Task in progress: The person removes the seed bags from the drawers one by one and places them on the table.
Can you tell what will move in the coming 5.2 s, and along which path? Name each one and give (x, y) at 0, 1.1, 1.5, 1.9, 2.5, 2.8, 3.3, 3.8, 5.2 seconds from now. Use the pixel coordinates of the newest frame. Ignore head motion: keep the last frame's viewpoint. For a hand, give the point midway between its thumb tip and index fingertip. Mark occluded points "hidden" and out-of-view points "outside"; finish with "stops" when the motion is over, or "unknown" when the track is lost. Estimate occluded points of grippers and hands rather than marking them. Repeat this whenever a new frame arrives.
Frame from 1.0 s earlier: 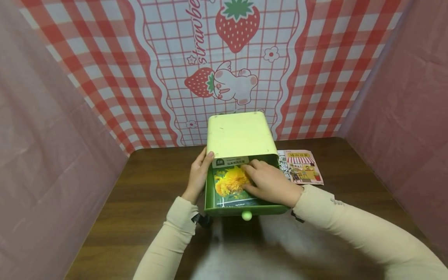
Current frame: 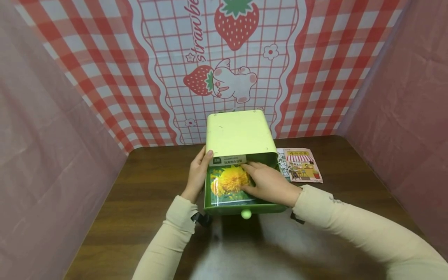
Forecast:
yellow sunflower seed packet: (231, 180) (231, 181) (231, 180) (233, 181) (238, 176) (242, 183) (249, 192) (269, 162) hidden
right hand: (244, 175) (252, 171) (251, 178) (252, 175) (259, 173) (263, 178) (271, 189) (294, 165) unknown

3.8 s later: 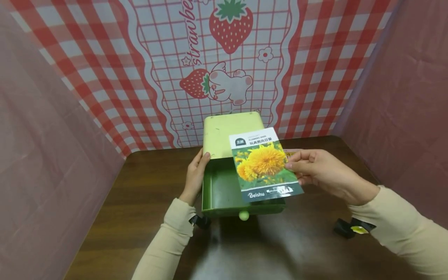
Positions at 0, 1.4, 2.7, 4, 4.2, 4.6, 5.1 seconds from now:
yellow sunflower seed packet: (265, 163) hidden (321, 162) stops

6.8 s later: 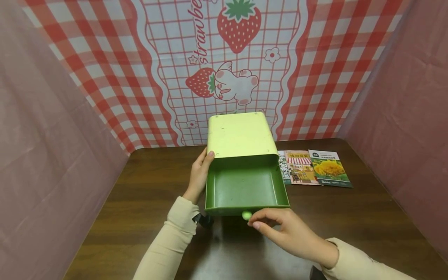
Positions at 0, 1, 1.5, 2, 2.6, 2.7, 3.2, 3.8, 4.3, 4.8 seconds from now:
green drawer with round knob: (246, 187) (247, 187) (247, 186) (247, 178) (245, 169) (245, 168) (244, 163) stops
right hand: (255, 222) (248, 217) (248, 216) (249, 198) (247, 179) (247, 176) (245, 168) (245, 167) (249, 168) (251, 181)

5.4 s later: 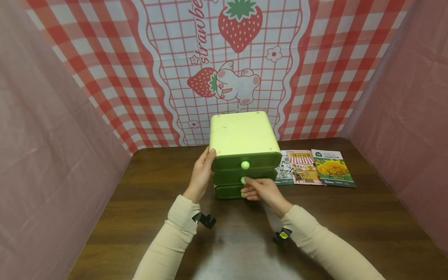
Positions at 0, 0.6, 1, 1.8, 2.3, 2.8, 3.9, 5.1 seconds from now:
green drawer with round knob: (244, 178) (245, 179) (246, 181) (249, 193) (251, 198) (250, 201) stops
right hand: (248, 182) (247, 182) (247, 186) (252, 207) (254, 222) (254, 229) (258, 243) (253, 187)

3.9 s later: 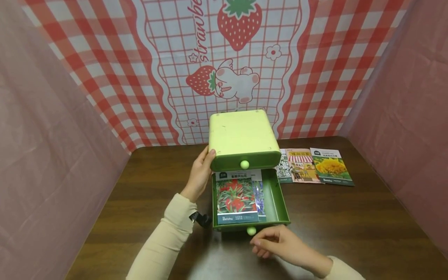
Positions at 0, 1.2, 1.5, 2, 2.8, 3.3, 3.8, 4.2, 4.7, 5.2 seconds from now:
red balsam flower seed packet: (236, 197) (236, 197) (236, 197) (236, 198) (235, 199) (235, 198) (236, 198) (238, 196) (246, 197) (266, 204)
right hand: (257, 241) (252, 186) (250, 187) (247, 193) (252, 182) (253, 186) (254, 195) (255, 192) (265, 193) (280, 200)

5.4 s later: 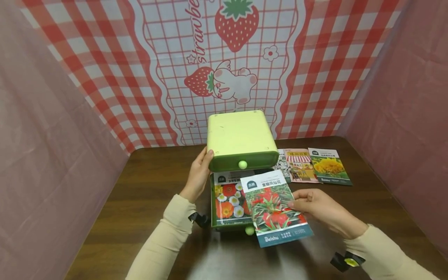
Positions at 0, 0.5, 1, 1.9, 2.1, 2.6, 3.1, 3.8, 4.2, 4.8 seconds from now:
red balsam flower seed packet: (274, 207) (308, 191) (309, 191) (293, 205) (292, 206) (293, 208) (293, 209) (291, 205) stops
right hand: (289, 202) (324, 190) (322, 192) (308, 206) (308, 207) (308, 207) (309, 206) (298, 176) (267, 178) (247, 190)

